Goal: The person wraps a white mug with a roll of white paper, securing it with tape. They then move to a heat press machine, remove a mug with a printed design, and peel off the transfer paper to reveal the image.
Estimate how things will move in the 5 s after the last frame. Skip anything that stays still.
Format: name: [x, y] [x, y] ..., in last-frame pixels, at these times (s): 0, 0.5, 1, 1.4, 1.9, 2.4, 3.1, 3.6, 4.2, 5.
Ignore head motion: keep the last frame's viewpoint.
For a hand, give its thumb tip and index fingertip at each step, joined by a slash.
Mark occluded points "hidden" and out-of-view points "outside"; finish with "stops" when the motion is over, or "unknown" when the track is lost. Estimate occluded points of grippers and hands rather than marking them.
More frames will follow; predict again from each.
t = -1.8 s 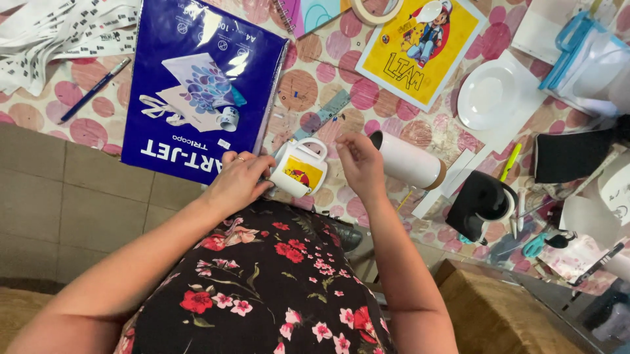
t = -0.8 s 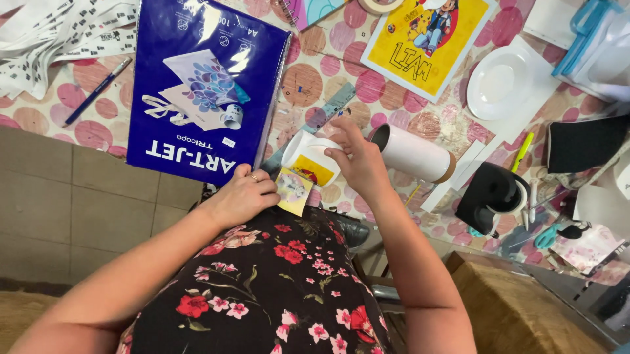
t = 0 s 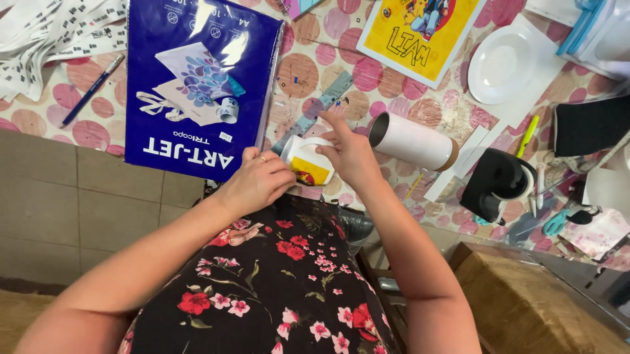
printed transfer paper strip: [303, 188] [316, 171] [317, 169] [318, 168] [318, 167] [314, 164] [316, 163] [306, 166] [300, 163] [320, 166]
left hand: [295, 181]/[289, 181] [302, 162]/[298, 162] [303, 158]/[299, 160] [302, 157]/[298, 158] [305, 160]/[305, 158] [299, 181]/[301, 167] [304, 173]/[305, 161] [280, 159]/[283, 149] [153, 127]/[142, 113] [307, 170]/[313, 150]
right hand: [318, 149]/[320, 115] [318, 141]/[319, 102] [318, 140]/[319, 101] [319, 139]/[319, 102] [318, 139]/[319, 100] [318, 138]/[320, 98] [318, 137]/[322, 95] [320, 148]/[322, 101] [320, 132]/[318, 98] [324, 131]/[323, 96]

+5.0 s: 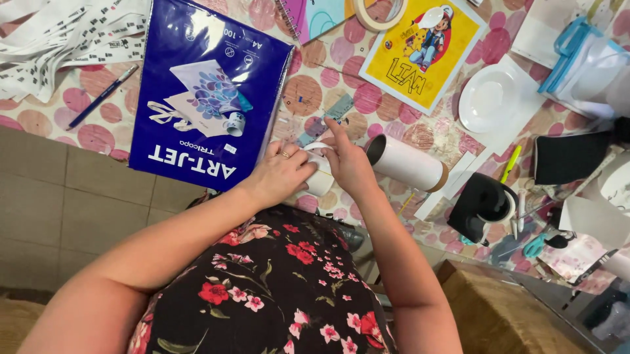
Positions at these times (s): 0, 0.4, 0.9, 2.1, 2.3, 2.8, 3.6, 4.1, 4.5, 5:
white mug with yellow print: [317, 175] [318, 174] [312, 172] [327, 182] [335, 175] [321, 170] [321, 168] [318, 171] [324, 173] [330, 169]
printed transfer paper strip: [318, 183] [319, 182] [310, 177] [330, 199] [339, 193] [332, 180] [338, 182] [335, 180] stops
left hand: [306, 186]/[312, 167] [308, 181]/[308, 178] [338, 154]/[329, 147] [336, 163]/[325, 165] [336, 163]/[321, 168] [317, 153]/[304, 166] [308, 155]/[308, 167] [308, 161]/[309, 170] [317, 162]/[312, 171] [326, 168]/[308, 171]
right hand: [324, 151]/[326, 118] [324, 151]/[327, 117] [345, 179]/[375, 152] [329, 206]/[381, 196] [334, 200]/[380, 198] [326, 187]/[364, 186] [331, 192]/[373, 188] [326, 188]/[364, 180] [323, 188]/[361, 180] [323, 187]/[359, 178]

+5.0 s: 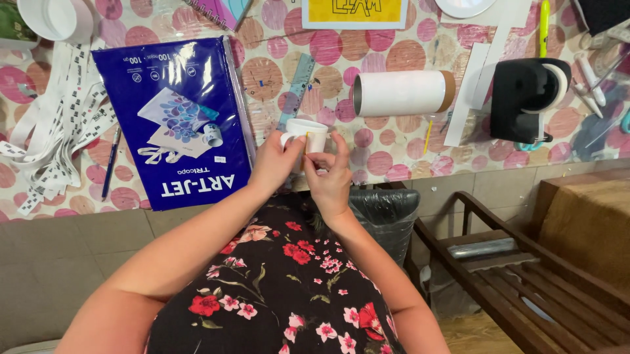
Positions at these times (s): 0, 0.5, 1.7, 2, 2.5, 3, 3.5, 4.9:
left hand: [302, 139]/[289, 150] [308, 148]/[285, 151] [304, 145]/[283, 150] [303, 145]/[283, 151] [299, 144]/[281, 147] [298, 139]/[283, 147] [293, 125]/[287, 149] [287, 122]/[289, 134]
right hand: [307, 159]/[337, 133] [307, 158]/[336, 133] [304, 158]/[331, 131] [304, 158]/[330, 131] [325, 174]/[325, 169] [306, 172]/[311, 169] [309, 169]/[314, 169] [353, 211]/[366, 204]

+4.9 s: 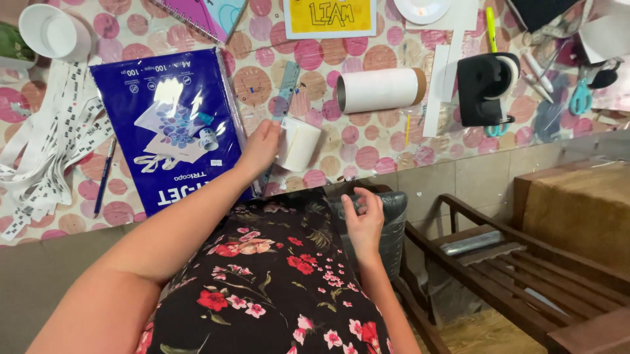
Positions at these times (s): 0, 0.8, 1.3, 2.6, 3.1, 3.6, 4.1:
white mug with yellow print: [297, 145] [307, 140] [304, 133] [299, 130] stops
printed transfer paper strip: [302, 148] [309, 143] [307, 134] [301, 133] stops
piece of clear tape: hidden hidden hidden [508, 107] [495, 129] hidden hidden
left hand: [276, 121]/[278, 134] [323, 93]/[314, 104] [325, 79]/[313, 91] [531, 82]/[536, 45] [529, 90]/[538, 49] [387, 112]/[379, 88] [268, 120]/[260, 105]
right hand: [346, 198]/[357, 191] [394, 121]/[395, 111] [461, 62]/[465, 53] [516, 116]/[506, 120] [490, 140]/[491, 142] [431, 147]/[425, 123] [453, 109]/[462, 83]

